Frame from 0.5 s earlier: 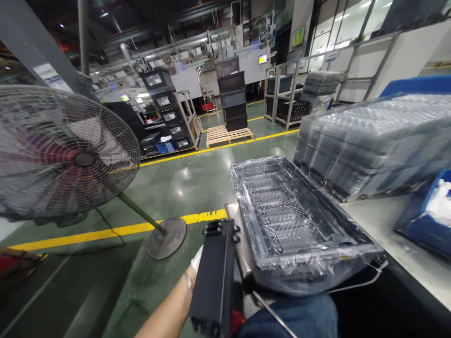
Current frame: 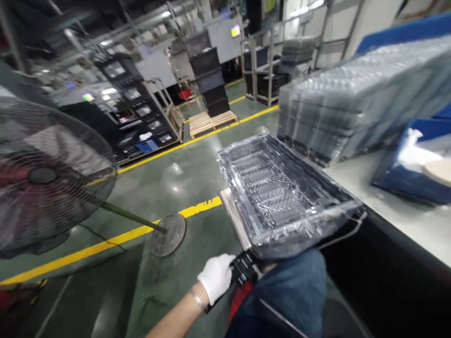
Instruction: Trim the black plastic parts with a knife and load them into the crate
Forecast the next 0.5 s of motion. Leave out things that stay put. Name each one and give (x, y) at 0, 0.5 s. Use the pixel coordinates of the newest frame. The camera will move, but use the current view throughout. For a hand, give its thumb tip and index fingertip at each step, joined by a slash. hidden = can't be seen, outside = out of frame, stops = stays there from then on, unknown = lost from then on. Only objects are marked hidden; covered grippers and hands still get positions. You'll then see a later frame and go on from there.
black plastic part: (238, 272) (252, 294)
left hand: (226, 267)/(233, 262) (240, 287)/(246, 286)

